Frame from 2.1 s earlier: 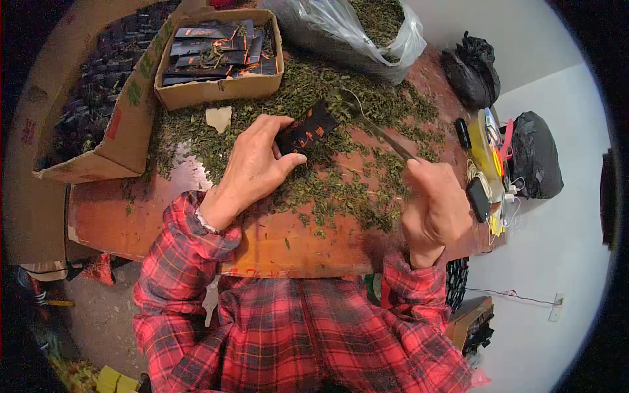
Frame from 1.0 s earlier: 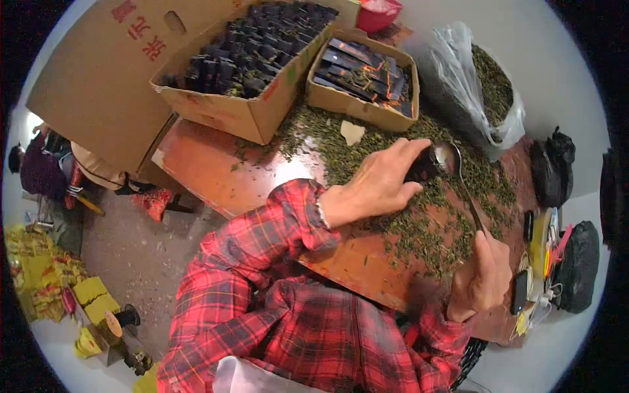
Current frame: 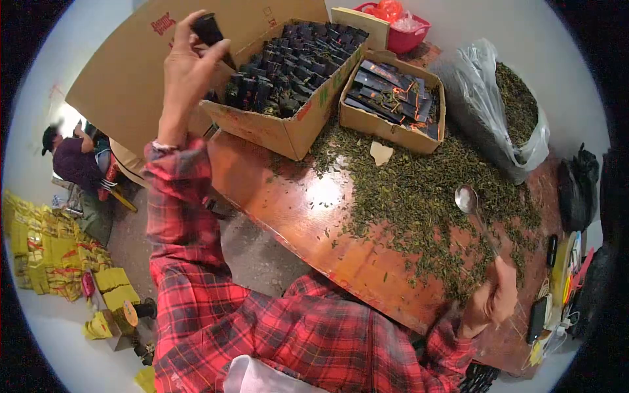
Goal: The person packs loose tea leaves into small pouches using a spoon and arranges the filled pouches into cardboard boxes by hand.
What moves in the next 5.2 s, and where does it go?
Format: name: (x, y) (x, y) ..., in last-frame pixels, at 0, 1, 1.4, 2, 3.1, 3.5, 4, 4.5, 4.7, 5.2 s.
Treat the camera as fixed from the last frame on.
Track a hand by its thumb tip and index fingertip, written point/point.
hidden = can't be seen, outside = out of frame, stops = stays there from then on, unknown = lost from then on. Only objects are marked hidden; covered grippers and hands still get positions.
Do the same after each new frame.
metal spoon: (482, 227) (465, 223) (464, 225) (460, 223) (459, 221) (458, 221) (459, 223) (462, 228) (464, 230) (469, 234)
black tea pouch with orange print: (212, 37) (226, 64) (227, 81) (227, 83) (231, 89) (231, 89) (253, 88) hidden hidden hidden
left hand: (224, 41)/(204, 14) (231, 66)/(229, 41) (225, 82)/(238, 59) (219, 84)/(230, 64) (228, 88)/(237, 73) (231, 86)/(235, 70) (252, 96)/(253, 78) (296, 78)/(302, 57) (358, 84)/(369, 68) (381, 74)/(405, 67)
right hand: (494, 267)/(499, 257) (478, 259)/(480, 245) (481, 256)/(480, 245) (475, 256)/(475, 244) (476, 248)/(475, 242) (476, 248)/(474, 242) (473, 249)/(473, 242) (474, 250)/(476, 246) (475, 252)/(477, 249) (476, 255)/(481, 251)

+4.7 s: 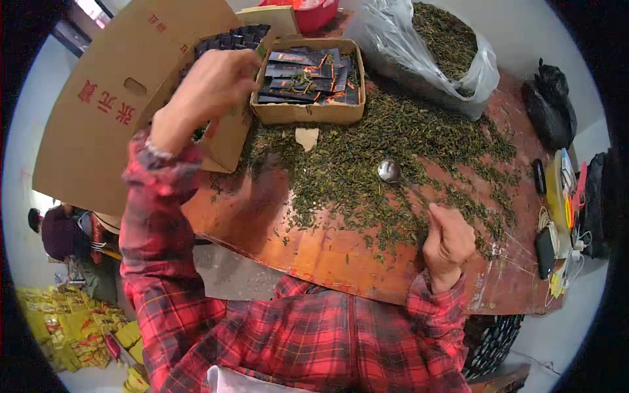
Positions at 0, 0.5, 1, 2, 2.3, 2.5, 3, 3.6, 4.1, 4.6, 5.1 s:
metal spoon: (412, 189) (419, 191) (419, 188) (417, 190) (416, 193) (419, 197) (421, 199) hidden hidden (405, 196) (461, 207)
black tea pouch with orange print: hidden hidden (303, 62) (314, 57) (353, 126) (380, 160) (396, 190) (404, 182) (390, 186) (375, 174) (371, 165)
left hand: (248, 84)/(256, 64) (288, 60)/(311, 43) (286, 62)/(310, 50) (328, 70)/(302, 4) (362, 121)/(332, 82) (380, 142)/(363, 122) (397, 169)/(389, 159) (389, 206)/(403, 159) (377, 198)/(395, 161) (370, 188)/(375, 156) (372, 182)/(367, 149)
right hand: (434, 209)/(433, 205) (437, 212)/(439, 206) (438, 214)/(438, 204) (435, 208)/(440, 205) (434, 210)/(438, 207) (429, 210)/(434, 206) (422, 210)/(426, 205) (421, 196)/(422, 199) (407, 198)/(409, 202) (429, 206)/(428, 203) (485, 221)/(485, 215)

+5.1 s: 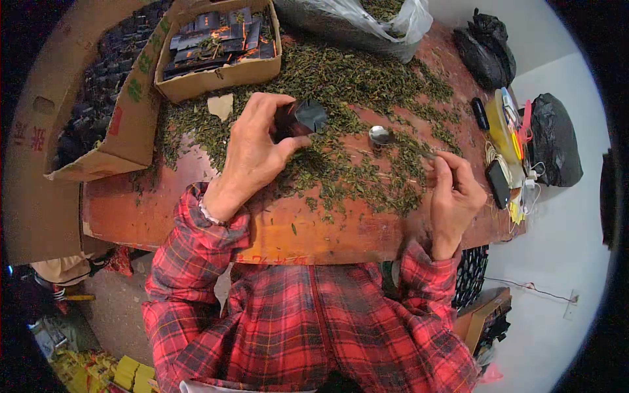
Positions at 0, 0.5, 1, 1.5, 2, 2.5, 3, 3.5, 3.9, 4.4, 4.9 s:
metal spoon: (409, 148) (352, 119) (363, 115) (386, 105) (375, 107) (360, 112) (370, 106) (325, 193) (305, 169) (320, 146) (326, 119)
black tea pouch with orange print: (298, 119) (296, 116) (297, 114) (292, 106) (293, 109) (293, 112) (294, 111) (259, 81) (254, 79) (262, 86) (268, 92)
left hand: (302, 138)/(291, 102) (301, 137)/(288, 100) (297, 136)/(287, 99) (297, 135)/(277, 95) (299, 139)/(279, 99) (300, 140)/(280, 97) (299, 138)/(280, 97) (274, 110)/(245, 81) (268, 107)/(239, 79) (271, 113)/(245, 79) (275, 120)/(251, 84)
right hand: (439, 159)/(438, 154) (379, 131)/(375, 125) (395, 130)/(391, 125) (437, 135)/(436, 125) (428, 135)/(428, 123) (412, 147)/(401, 134) (423, 145)/(416, 130) (372, 193)/(364, 191) (344, 169)/(336, 167) (359, 146)/(353, 144) (355, 124)/(353, 120)

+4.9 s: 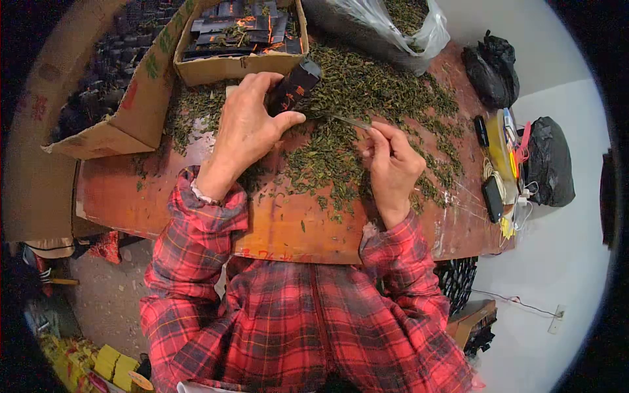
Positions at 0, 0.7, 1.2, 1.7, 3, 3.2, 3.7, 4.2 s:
metal spoon: (347, 121) (358, 117) (375, 110) (402, 106) (382, 110) (381, 106) (383, 102) (387, 101)
black tea pouch with orange print: (293, 87) (295, 93) (298, 95) (302, 97) (310, 107) stops
left hand: (297, 116)/(277, 77) (297, 120)/(283, 81) (297, 122)/(283, 84) (301, 125)/(287, 88) (311, 133)/(298, 94) stops
right hand: (375, 129)/(373, 126) (386, 130)/(385, 123) (408, 128)/(407, 121) (439, 131)/(440, 122) (422, 142)/(421, 127) (423, 146)/(419, 126) (425, 141)/(422, 125) (427, 140)/(425, 124)

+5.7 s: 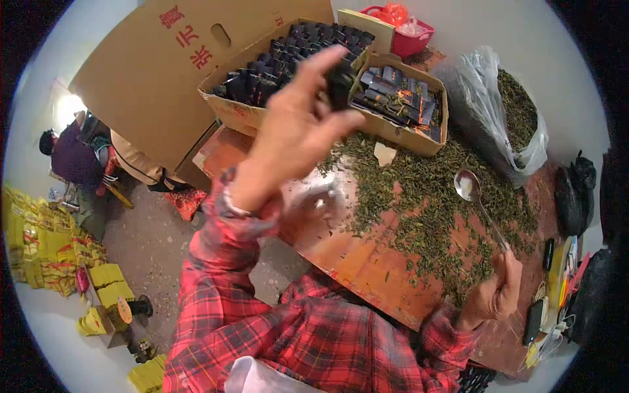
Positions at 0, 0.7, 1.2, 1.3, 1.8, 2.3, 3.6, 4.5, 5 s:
metal spoon: (487, 218) (477, 218) (473, 216) (472, 215) (469, 218) (467, 219) (472, 224) (472, 227) (468, 228)
black tea pouch with orange print: (337, 84) (211, 51) (223, 80) (224, 85) (227, 84) hidden hidden hidden hidden
black tea pouch with orange print: hidden hidden hidden hidden hidden hidden (421, 95) (442, 128) (415, 186)
left hand: (350, 121)/(337, 56) (224, 51)/(208, 32) (233, 80)/(218, 68) (231, 85)/(218, 74) (229, 94)/(222, 79) (280, 72)/(275, 49) (408, 102)/(412, 74) (428, 119)/(450, 115) (402, 180)/(424, 174)
right hand: (505, 260)/(508, 248) (493, 253)/(496, 242) (491, 248)/(494, 238) (490, 247)/(492, 238) (488, 245)/(489, 237) (484, 244)/(486, 236) stops

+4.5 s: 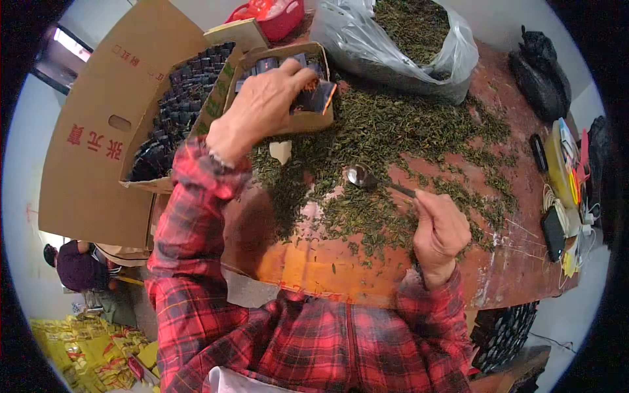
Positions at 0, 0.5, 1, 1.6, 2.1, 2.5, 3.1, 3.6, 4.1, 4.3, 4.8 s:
metal spoon: (391, 186) (388, 188) (387, 187) (387, 189) (395, 186) (431, 185) (392, 169) (392, 162) (394, 162) stops
black tea pouch with orange print: (311, 95) (311, 171) (304, 162) (305, 169) (309, 165) (310, 155) (318, 160) (320, 162) (323, 160) stops
left hand: (290, 97)/(311, 78) (295, 172)/(313, 154) (311, 165)/(298, 143) (313, 186)/(305, 159) (303, 180)/(301, 144) (309, 172)/(303, 128) (305, 178)/(306, 148) (323, 183)/(310, 148) stops
right hand: (418, 197)/(421, 192) (417, 197)/(418, 192) (416, 199)/(417, 191) (415, 198)/(417, 192) (424, 197)/(426, 191) (461, 199)/(463, 192) (419, 183)/(419, 175) (419, 176)/(415, 167) (424, 177)/(421, 169) (426, 177)/(423, 169) (435, 180)/(432, 170)

